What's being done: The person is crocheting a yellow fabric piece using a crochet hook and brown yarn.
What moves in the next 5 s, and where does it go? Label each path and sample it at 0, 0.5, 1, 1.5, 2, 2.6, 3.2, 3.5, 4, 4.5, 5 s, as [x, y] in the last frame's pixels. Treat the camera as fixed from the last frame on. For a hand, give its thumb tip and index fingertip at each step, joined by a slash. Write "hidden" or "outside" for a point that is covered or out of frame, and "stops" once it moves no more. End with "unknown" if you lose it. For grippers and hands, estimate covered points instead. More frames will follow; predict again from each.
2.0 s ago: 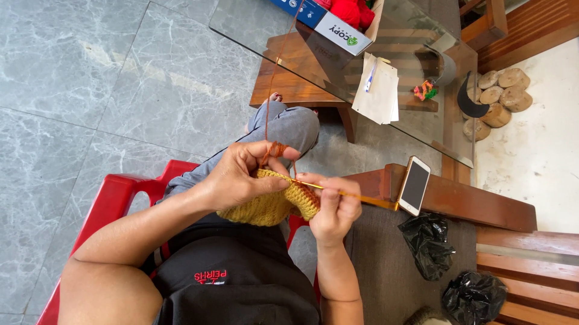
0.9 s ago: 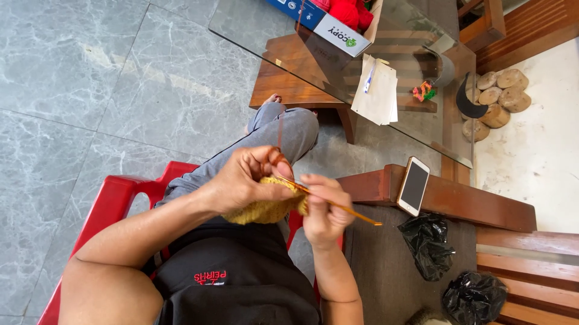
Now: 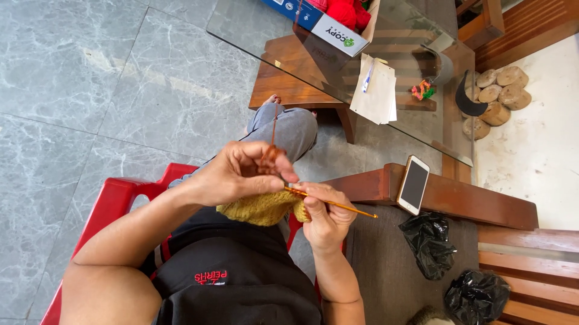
yellow crocheted piece with brown edging: [262, 207] [267, 202] [266, 204] [262, 205] [266, 208] [260, 206] [254, 211] [253, 209] [265, 205] [269, 204] [281, 195]
gold crochet hook: [330, 202] [338, 194] [314, 198] [334, 212] [320, 199] [312, 201] [328, 215] [337, 204] [331, 182] [335, 186] [361, 153]
brown yarn strand: [271, 153] [276, 174] [271, 138] [276, 146] [280, 154] [280, 153] [278, 161] [274, 158] [265, 148] [255, 140] [256, 146]
left hand: [286, 187]/[295, 168] [265, 168]/[251, 191] [292, 183]/[286, 132] [288, 192]/[299, 147] [294, 195]/[300, 157] [292, 191]/[299, 157] [286, 198]/[299, 173] [283, 194]/[291, 170] [279, 187]/[288, 172] [275, 162]/[273, 172] [287, 156]/[274, 175]
right hand: [310, 198]/[311, 192] [324, 193]/[320, 190] [306, 195]/[303, 187] [338, 210]/[310, 192] [318, 197]/[313, 192] [311, 198]/[306, 199] [330, 220]/[326, 210] [343, 207]/[333, 202] [337, 182]/[329, 183] [340, 182]/[329, 186] [364, 147]/[354, 152]

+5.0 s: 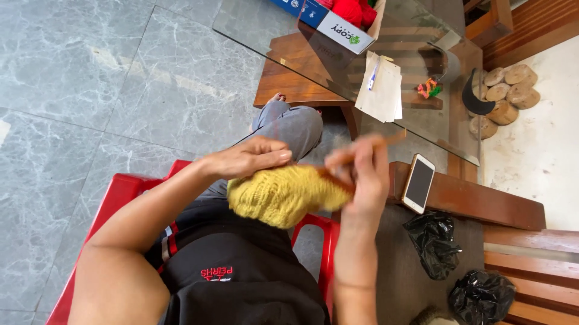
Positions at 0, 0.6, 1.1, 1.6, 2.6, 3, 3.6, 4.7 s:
yellow crocheted piece with brown edging: [282, 193] [264, 143] [255, 147] [255, 147] [272, 155] [265, 160] [253, 150] [263, 174]
gold crochet hook: [362, 152] [322, 135] [309, 153] [286, 156] [326, 182] [328, 186] [314, 193] [330, 177]
brown yarn strand: [258, 144] [261, 150] [259, 135] [256, 137] [256, 107] [273, 131] [276, 116] [272, 133]
left hand: [289, 154]/[275, 173] [269, 129]/[249, 153] [259, 123]/[243, 153] [248, 120]/[246, 144] [272, 126]/[256, 137] [268, 132]/[291, 152] [289, 179]/[283, 100] [284, 186]/[288, 128]
right hand: [365, 145]/[356, 150] [326, 130]/[321, 134] [306, 153]/[295, 154] [274, 160]/[271, 157] [318, 174]/[318, 168] [321, 179]/[323, 171] [305, 187]/[310, 180] [335, 176]/[326, 174]

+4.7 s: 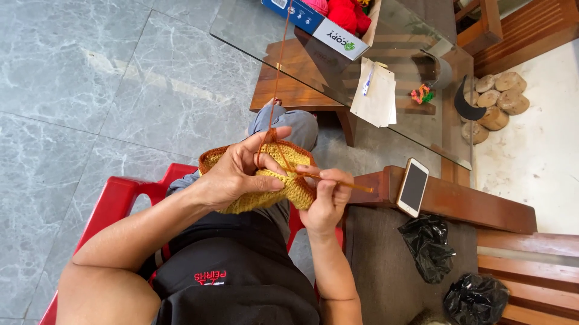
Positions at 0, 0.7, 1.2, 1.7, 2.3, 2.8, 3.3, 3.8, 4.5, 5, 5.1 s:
yellow crocheted piece with brown edging: [262, 177] [265, 174] [271, 180] [270, 179] [271, 185] [264, 184] [259, 195] [251, 191] [250, 201] [252, 196] [255, 201]
gold crochet hook: [329, 181] [298, 215] [335, 200] [301, 198] [327, 188] [336, 179] [329, 186] [301, 191] [333, 203] [304, 202] [312, 199]
brown yarn strand: [271, 135] [267, 135] [268, 146] [265, 139] [269, 150] [260, 163] [252, 129] [259, 133] [268, 144] [272, 152] [274, 154]
left hand: [284, 189]/[288, 131] [285, 189]/[283, 135] [281, 180]/[285, 147] [284, 186]/[282, 130] [282, 186]/[290, 152] [260, 163]/[237, 174] [256, 140]/[277, 127] [295, 189]/[270, 108] [269, 192]/[292, 145] [291, 196]/[295, 145] [287, 188]/[299, 145]
right hand: [334, 180]/[325, 177] [291, 199]/[289, 201] [343, 206]/[333, 200] [295, 198]/[294, 194] [330, 191]/[327, 187] [342, 174]/[339, 174] [332, 186]/[329, 185] [296, 188]/[295, 188] [342, 208]/[335, 205] [298, 195]/[299, 195] [308, 198]/[306, 196]

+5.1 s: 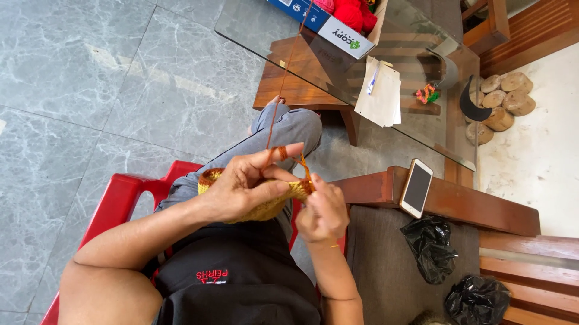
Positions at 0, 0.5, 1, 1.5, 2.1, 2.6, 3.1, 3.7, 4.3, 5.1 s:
gold crochet hook: [316, 199] [319, 195] [328, 179] [320, 213] [305, 196] [320, 189] [327, 191] [303, 199] [340, 197] [333, 203]
brown yarn strand: [279, 153] [272, 143] [275, 148] [269, 145] [270, 143] [273, 157] [261, 155] [276, 145] [272, 148] [271, 159]
left hand: [291, 187]/[303, 145] [284, 188]/[292, 139] [284, 190]/[297, 147] [282, 178]/[289, 143] [282, 177]/[288, 146] [290, 195]/[291, 172] [270, 152]/[260, 161] [294, 200]/[291, 136] [283, 186]/[295, 147] [284, 180]/[286, 169]
right hand: [312, 198]/[309, 196] [316, 187]/[317, 189] [336, 177]/[333, 176] [314, 199]/[302, 200] [301, 200]/[302, 197] [322, 191]/[323, 192] [333, 190]/[334, 189] [297, 199]/[298, 200] [349, 201]/[349, 197] [328, 198]/[331, 200]

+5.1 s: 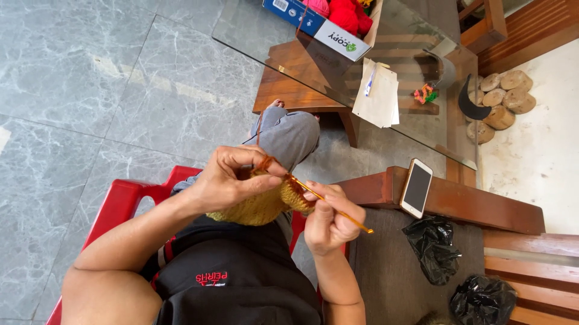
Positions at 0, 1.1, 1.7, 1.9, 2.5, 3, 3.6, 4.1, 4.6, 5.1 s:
gold crochet hook: [329, 204] [307, 192] [304, 188] [312, 189] [340, 195] [309, 191] [312, 201] [299, 197] [320, 182] [334, 191]
brown yarn strand: [266, 162] [269, 141] [266, 137] [262, 131] [252, 124] [248, 132] [236, 112] [245, 113] [268, 133] [261, 128]
left hand: [280, 183]/[282, 171] [293, 201]/[284, 132] [292, 203]/[281, 124] [290, 200]/[278, 117] [286, 183]/[266, 107] [286, 187]/[266, 113] [272, 178]/[240, 89] [275, 182]/[256, 97] [282, 208]/[284, 123] [278, 195]/[280, 109]
right hand: [323, 199]/[327, 201] [297, 191]/[303, 194] [305, 195]/[304, 197] [313, 192]/[315, 191] [345, 197]/[344, 195] [305, 192]/[307, 191] [314, 207]/[310, 205] [295, 196]/[294, 192] [331, 188]/[328, 186] [343, 191]/[336, 190]

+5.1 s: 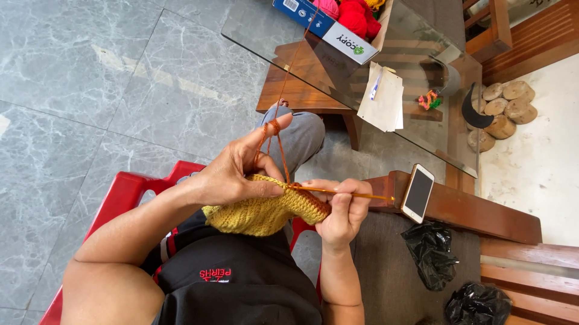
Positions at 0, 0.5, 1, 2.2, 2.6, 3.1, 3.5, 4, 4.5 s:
yellow crocheted piece with brown edging: [259, 209] [256, 214] [257, 207] [257, 208] [260, 214] [254, 210] [259, 215] [266, 207] [271, 220]
gold crochet hook: [342, 192] [300, 200] [340, 204] [343, 203] [304, 200] [338, 208] [326, 198] [331, 185] [335, 206]
brown yarn strand: [272, 126] [273, 132] [274, 137] [278, 148] [277, 147] [279, 151] [280, 156] [269, 142] [292, 172]
left hand: [286, 194]/[293, 108] [292, 199]/[292, 119] [287, 189]/[298, 133] [289, 191]/[300, 147] [298, 202]/[296, 135] [277, 193]/[303, 154] [294, 201]/[303, 153] [275, 152]/[271, 147] [292, 180]/[299, 195]
right hand: [351, 192]/[343, 192] [297, 206]/[295, 207] [347, 207]/[340, 206] [348, 206]/[344, 203] [299, 200]/[299, 201] [342, 213]/[338, 210] [329, 200]/[326, 197] [337, 185]/[331, 185] [345, 205]/[337, 203]

